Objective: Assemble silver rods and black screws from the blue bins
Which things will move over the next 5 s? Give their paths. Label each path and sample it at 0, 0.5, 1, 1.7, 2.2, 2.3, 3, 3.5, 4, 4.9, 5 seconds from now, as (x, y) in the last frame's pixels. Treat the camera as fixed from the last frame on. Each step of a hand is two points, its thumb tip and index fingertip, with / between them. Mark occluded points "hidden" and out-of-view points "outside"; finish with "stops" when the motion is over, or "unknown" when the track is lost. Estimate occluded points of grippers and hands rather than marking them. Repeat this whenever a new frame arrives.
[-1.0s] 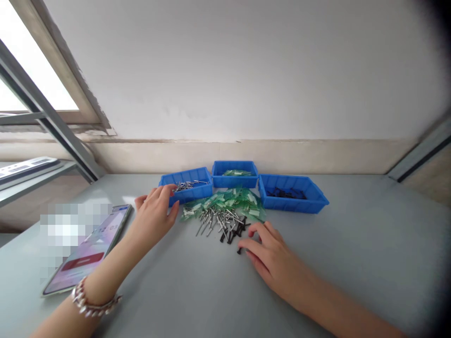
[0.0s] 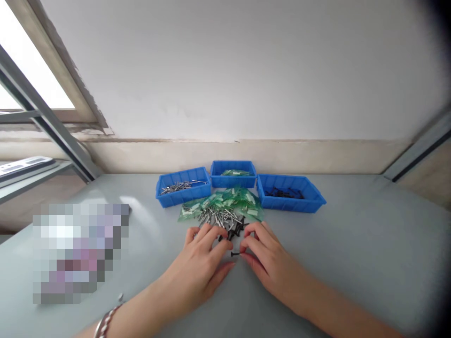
black screw: (237, 254) (235, 254) (235, 252) (235, 253) (235, 253) (235, 252) (171, 190) (158, 179) (174, 191) (237, 248) (238, 245)
left hand: (230, 263)/(233, 254) (225, 251)/(230, 254) (224, 251)/(229, 251) (226, 251)/(232, 251) (226, 252)/(232, 254) (224, 251)/(232, 253) (172, 191)/(176, 187) (160, 182)/(162, 178) (176, 193)/(180, 190) (220, 247)/(231, 240) (217, 245)/(229, 239)
right hand: (249, 251)/(242, 257) (248, 256)/(237, 252) (247, 256)/(239, 259) (247, 254)/(237, 260) (247, 253)/(239, 259) (247, 254)/(236, 254) (249, 254)/(236, 246) (250, 255)/(236, 248) (249, 256)/(235, 250) (243, 251)/(236, 257) (243, 248)/(237, 252)

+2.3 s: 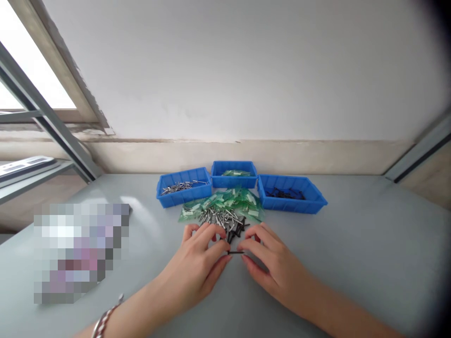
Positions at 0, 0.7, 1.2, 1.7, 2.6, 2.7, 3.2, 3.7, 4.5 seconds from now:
black screw: (235, 253) (172, 190) (159, 180) (175, 191) (238, 249) (239, 246) (307, 176) (287, 195) hidden
left hand: (225, 252)/(232, 254) (173, 191)/(177, 187) (160, 182)/(163, 178) (177, 193)/(181, 190) (221, 248)/(232, 241) (218, 245)/(230, 240) (217, 251)/(233, 245) (215, 247)/(232, 242) (222, 253)/(225, 258)
right hand: (248, 255)/(237, 255) (250, 255)/(237, 247) (251, 256)/(237, 249) (250, 257)/(236, 251) (243, 252)/(236, 258) (244, 249)/(238, 253) (311, 184)/(308, 180) (287, 197)/(280, 194) (258, 232)/(248, 228)

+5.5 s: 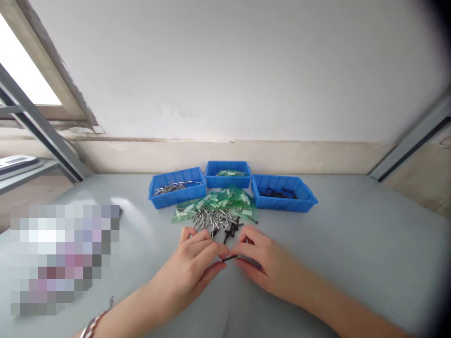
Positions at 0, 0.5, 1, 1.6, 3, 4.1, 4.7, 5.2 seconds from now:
black screw: (229, 258) (228, 257) (238, 238) (271, 195) hidden hidden hidden hidden
small green plastic bag of parts: (186, 211) (186, 211) (186, 211) (186, 211) (197, 210) (228, 240) (230, 238) (233, 241)
left hand: (221, 259)/(227, 260) (223, 258)/(227, 254) (215, 249)/(222, 237) (209, 245)/(215, 243) (195, 207)/(188, 213) (232, 261)/(230, 263) (229, 257)/(229, 261) (234, 263)/(232, 260)
right hand: (241, 260)/(229, 261) (238, 257)/(230, 264) (247, 240)/(242, 246) (276, 200)/(270, 195) (251, 233)/(242, 231) (236, 256)/(236, 265) (235, 254)/(233, 260) (235, 256)/(231, 260)

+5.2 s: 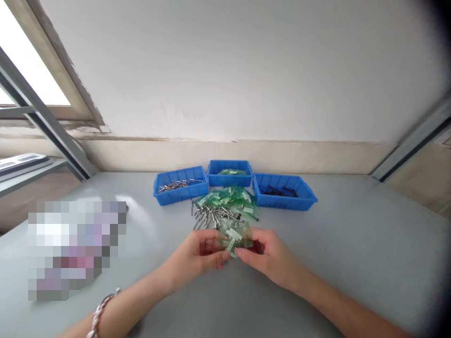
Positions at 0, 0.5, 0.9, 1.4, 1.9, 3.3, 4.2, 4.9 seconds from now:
small green plastic bag of parts: (235, 237) (237, 236) (239, 233) (230, 250) (234, 249) (234, 244) stops
left hand: (235, 257)/(234, 255) (234, 256)/(232, 253) (233, 249)/(230, 243) (221, 229)/(227, 231) (230, 246)/(227, 223) (231, 251)/(230, 222) (231, 253)/(230, 226) (231, 254)/(230, 228)
right hand: (237, 250)/(233, 255) (238, 248)/(236, 251) (241, 243)/(243, 251) (250, 240)/(234, 241) (252, 233)/(237, 224) (236, 257)/(235, 258) (238, 256)/(242, 260) (237, 257)/(245, 263)

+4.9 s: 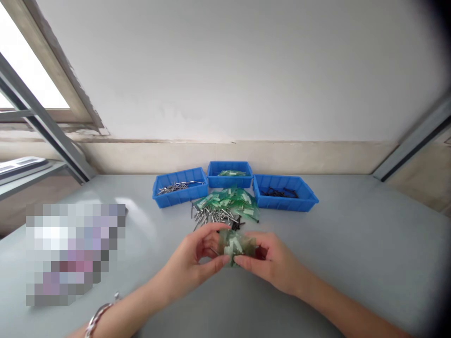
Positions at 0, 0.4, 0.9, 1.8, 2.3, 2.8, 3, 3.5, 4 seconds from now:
left hand: (231, 257)/(231, 230) (233, 258)/(230, 240) (234, 257)/(229, 237) (234, 266)/(230, 249) (229, 256)/(230, 241) (228, 255)/(229, 238) (228, 254)/(229, 237) (228, 255)/(229, 238) (231, 258)/(232, 245)
right hand: (237, 260)/(245, 266) (235, 265)/(238, 270) (234, 266)/(243, 270) (233, 260)/(229, 259) (233, 259)/(238, 265) (232, 262)/(231, 262) (234, 262)/(233, 263) (235, 261)/(240, 264) (235, 263)/(246, 268)

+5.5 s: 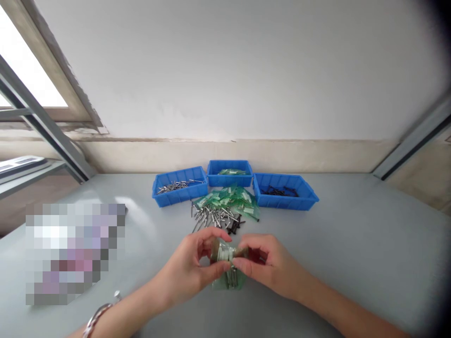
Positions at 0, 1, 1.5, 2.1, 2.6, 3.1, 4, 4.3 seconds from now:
small green plastic bag of parts: (229, 263) (227, 253) (227, 250) (229, 250) (231, 238) (226, 170) (231, 171) (231, 171)
left hand: (231, 264)/(230, 245) (231, 252)/(226, 237) (229, 247)/(225, 230) (227, 245)/(226, 230) (215, 228)/(217, 217) (204, 221)/(206, 212) (198, 234)/(208, 226) (197, 227)/(207, 222)
right hand: (235, 264)/(241, 270) (232, 272)/(229, 270) (231, 270)/(230, 272) (234, 268)/(239, 278) (237, 256)/(246, 267) (228, 160)/(224, 173) (238, 228)/(238, 239) (238, 230)/(235, 240)

